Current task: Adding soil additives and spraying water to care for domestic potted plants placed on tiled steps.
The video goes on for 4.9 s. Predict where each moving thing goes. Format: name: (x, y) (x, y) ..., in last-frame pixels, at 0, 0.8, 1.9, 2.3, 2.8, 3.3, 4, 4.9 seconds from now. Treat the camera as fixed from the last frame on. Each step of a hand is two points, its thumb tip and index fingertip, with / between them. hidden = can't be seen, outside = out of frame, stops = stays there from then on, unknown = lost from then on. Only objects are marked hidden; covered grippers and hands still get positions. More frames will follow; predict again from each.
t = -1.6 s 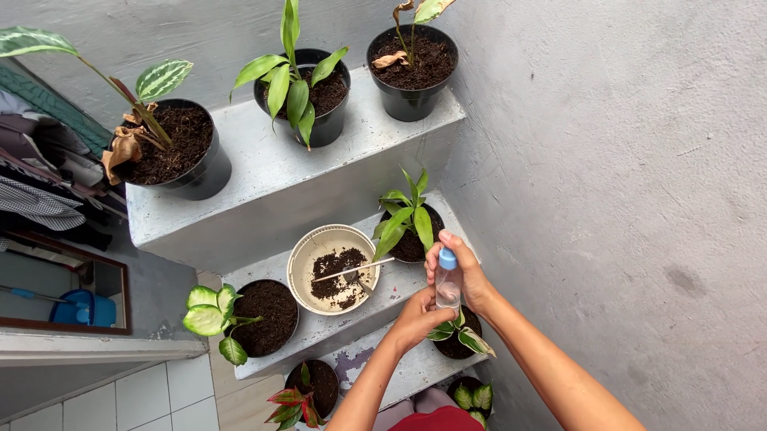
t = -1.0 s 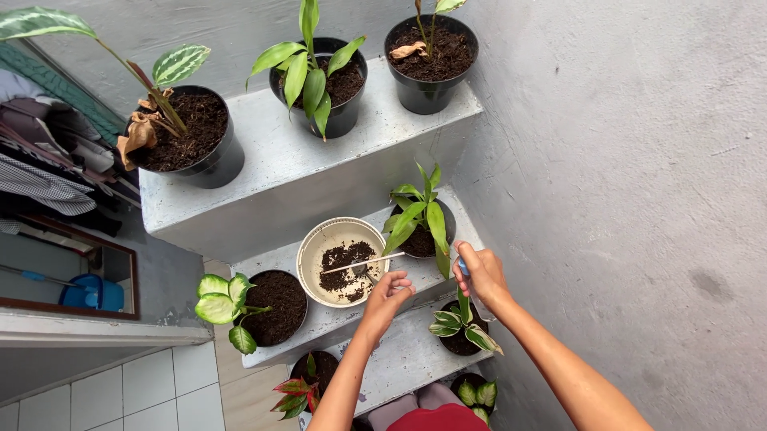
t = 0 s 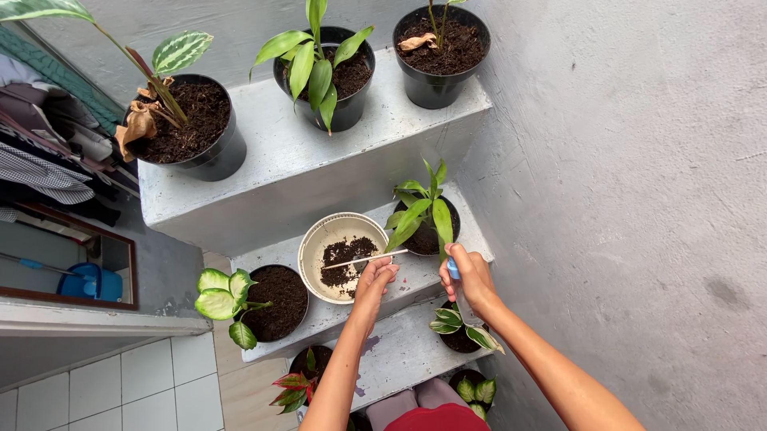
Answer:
clear spray bottle with blue cap: (460, 291) (451, 309) (481, 329) (466, 315) (462, 283) (487, 241) (484, 224) (435, 251)
left hand: (392, 267)/(393, 260) (382, 275)/(383, 268) (401, 285)/(400, 278) (395, 285)/(394, 276) (386, 282)/(386, 273) (389, 267)/(390, 258) (386, 266)/(387, 258) (440, 279)/(440, 279)
right hand: (449, 244)/(447, 281) (435, 264)/(437, 299) (472, 283)/(470, 316) (452, 270)/(452, 307) (450, 234)/(445, 270) (480, 182)/(471, 208) (477, 166)/(471, 196) (443, 197)/(430, 233)

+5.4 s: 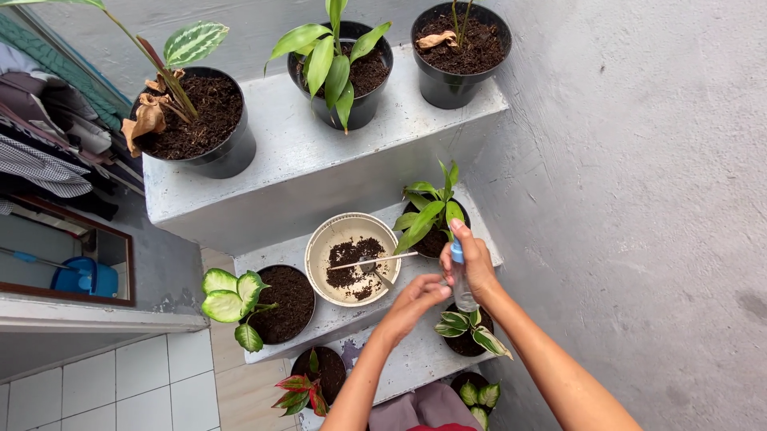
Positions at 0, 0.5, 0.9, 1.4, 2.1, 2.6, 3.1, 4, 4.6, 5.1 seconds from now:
clear spray bottle with blue cap: (461, 278) (463, 294) (448, 309) (437, 306) (464, 287) (495, 266) (493, 294) (491, 318) (495, 326) (510, 297)
left hand: (444, 291)/(443, 278) (388, 277)/(391, 270) (380, 275)/(380, 269) (376, 277)/(376, 270) (380, 274)/(380, 268) (382, 274)/(382, 268) (390, 276)/(391, 269) (403, 279)/(402, 273) (412, 282)/(409, 277) (404, 271)/(404, 264)
right hand: (459, 223)/(452, 265) (451, 244)/(450, 285) (431, 262)/(438, 303) (420, 270)/(434, 309) (455, 233)/(450, 274) (489, 205)/(483, 247) (490, 241)/(480, 281) (489, 266)/(481, 302) (489, 275)/(483, 310) (514, 244)/(500, 285)

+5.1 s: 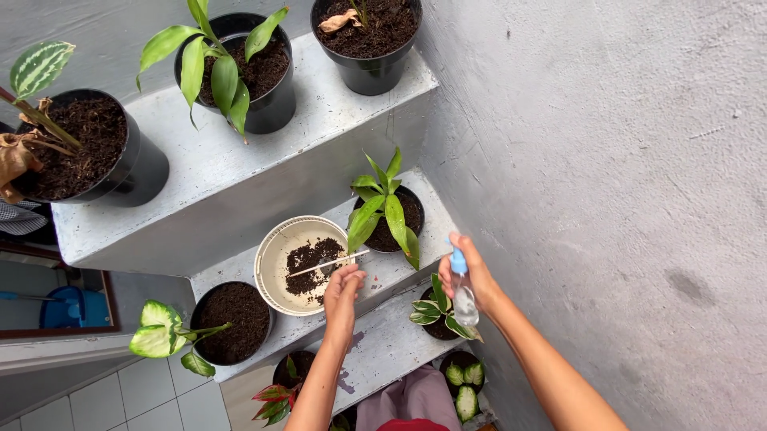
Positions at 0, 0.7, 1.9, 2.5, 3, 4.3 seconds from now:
clear spray bottle with blue cap: (463, 291) (451, 219) (446, 220) (433, 255) (437, 282) (406, 317)
left hand: (357, 275)/(359, 267) (334, 249)/(334, 242) (331, 247)/(328, 239) (317, 273)/(314, 264) (314, 288)/(314, 279) (373, 308)/(381, 299)
right hand: (460, 235)/(452, 279) (436, 165)/(439, 210) (426, 168)/(431, 209) (401, 205)/(420, 250) (419, 224)/(421, 267) (393, 270)/(397, 308)

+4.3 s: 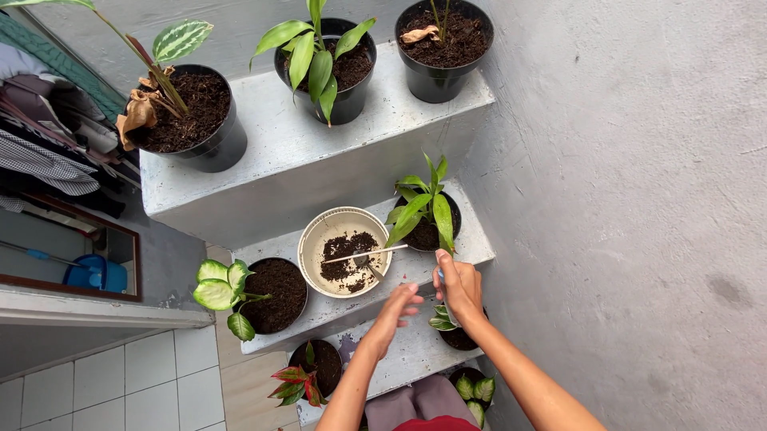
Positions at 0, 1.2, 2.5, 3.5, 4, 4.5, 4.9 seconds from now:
clear spray bottle with blue cap: (446, 296) (454, 286) (461, 288) (437, 288) (454, 291) hidden hidden
left hand: (411, 287)/(414, 286) (439, 258)/(458, 264) (455, 255)/(473, 282) (420, 259)/(447, 280) (440, 262)/(464, 283) (441, 271)/(463, 295) (448, 272)/(466, 295)
right hand: (440, 251)/(437, 288) (441, 252)/(445, 278) (457, 245)/(461, 281) (423, 252)/(429, 284) (445, 255)/(450, 286) (445, 263)/(451, 295) (453, 265)/(457, 294)

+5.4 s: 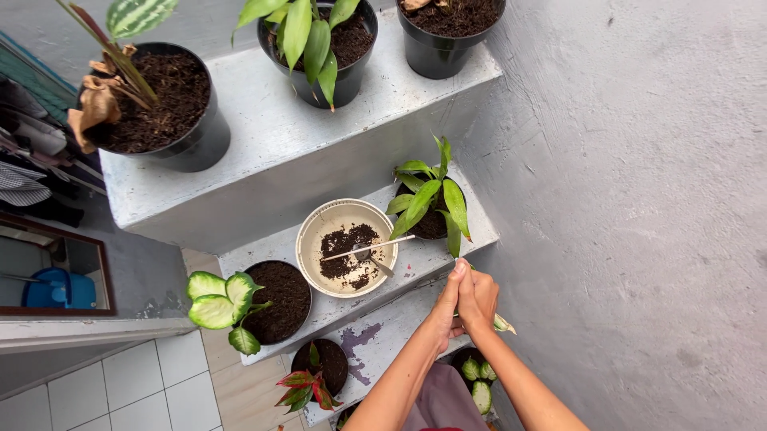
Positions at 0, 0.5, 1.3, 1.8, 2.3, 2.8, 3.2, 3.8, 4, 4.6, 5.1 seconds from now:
clear spray bottle with blue cap: hidden (428, 243) (397, 82) (390, 73) stops
cream plastic bowl with soil: (346, 248) (346, 248) (346, 248) (346, 248) (346, 248) (332, 239) (333, 248) (335, 260) (343, 265) (344, 274) (362, 266)
metal spoon: (373, 260) (373, 260) (373, 260) (373, 260) (373, 260) (373, 260) (359, 263) (359, 269) (364, 268) (376, 248) (370, 209)
thin pale stick: (368, 248) (368, 248) (368, 248) (368, 248) (368, 248) (368, 248) (353, 254) (367, 253) (371, 261) (367, 241) (373, 218)
left hand: (458, 267)/(467, 276) (435, 266)/(434, 250) (329, 210)/(328, 198) (316, 228)/(316, 221) (328, 264)/(327, 267) (342, 279)/(330, 280) (337, 292)/(328, 282) (324, 298)/(316, 279) (328, 296)/(321, 279) (319, 301)/(315, 280) (320, 287)/(303, 253)
right hand: (462, 261)/(464, 288) (432, 196)/(415, 226) (379, 87)/(405, 75) (371, 75)/(395, 49) (363, 207)/(364, 203) (370, 261)/(375, 252) (375, 253)/(371, 245) (384, 258)/(397, 252) (373, 285)/(398, 278) (396, 251)/(406, 242) (401, 218)/(399, 211)

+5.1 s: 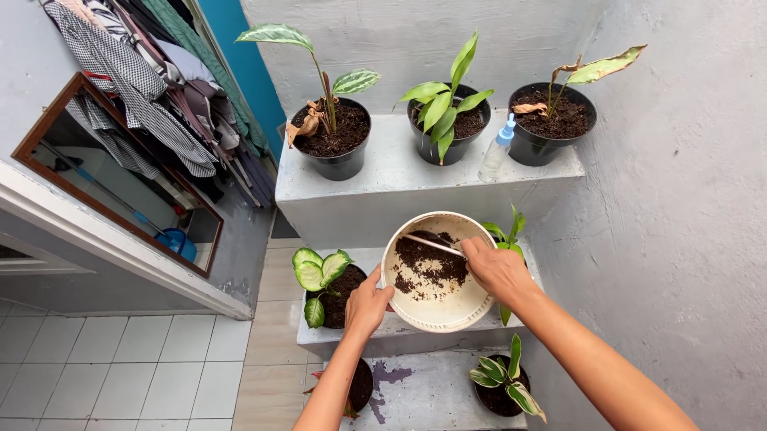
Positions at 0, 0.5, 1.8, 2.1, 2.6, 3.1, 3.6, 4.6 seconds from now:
metal spoon: (449, 243) (449, 267) (449, 267) (448, 277) (451, 283) (445, 297) (444, 252) (463, 271)
thin pale stick: (449, 250) (472, 268) (460, 254) (468, 256) (468, 266) (479, 273) (476, 293) (453, 262)
left hand: (390, 290)/(384, 260) (391, 279)/(382, 253) (398, 283)/(389, 260) (402, 289)/(390, 268) (408, 292)/(395, 274) (412, 294)/(402, 275) (411, 296)/(399, 277) (408, 285)/(389, 267)
right hand: (472, 258)/(472, 251) (496, 266)/(488, 258) (477, 269)/(485, 267) (480, 265)/(488, 256) (491, 278)/(479, 269) (476, 287)/(476, 284) (465, 262)/(459, 273) (490, 284)/(487, 277)

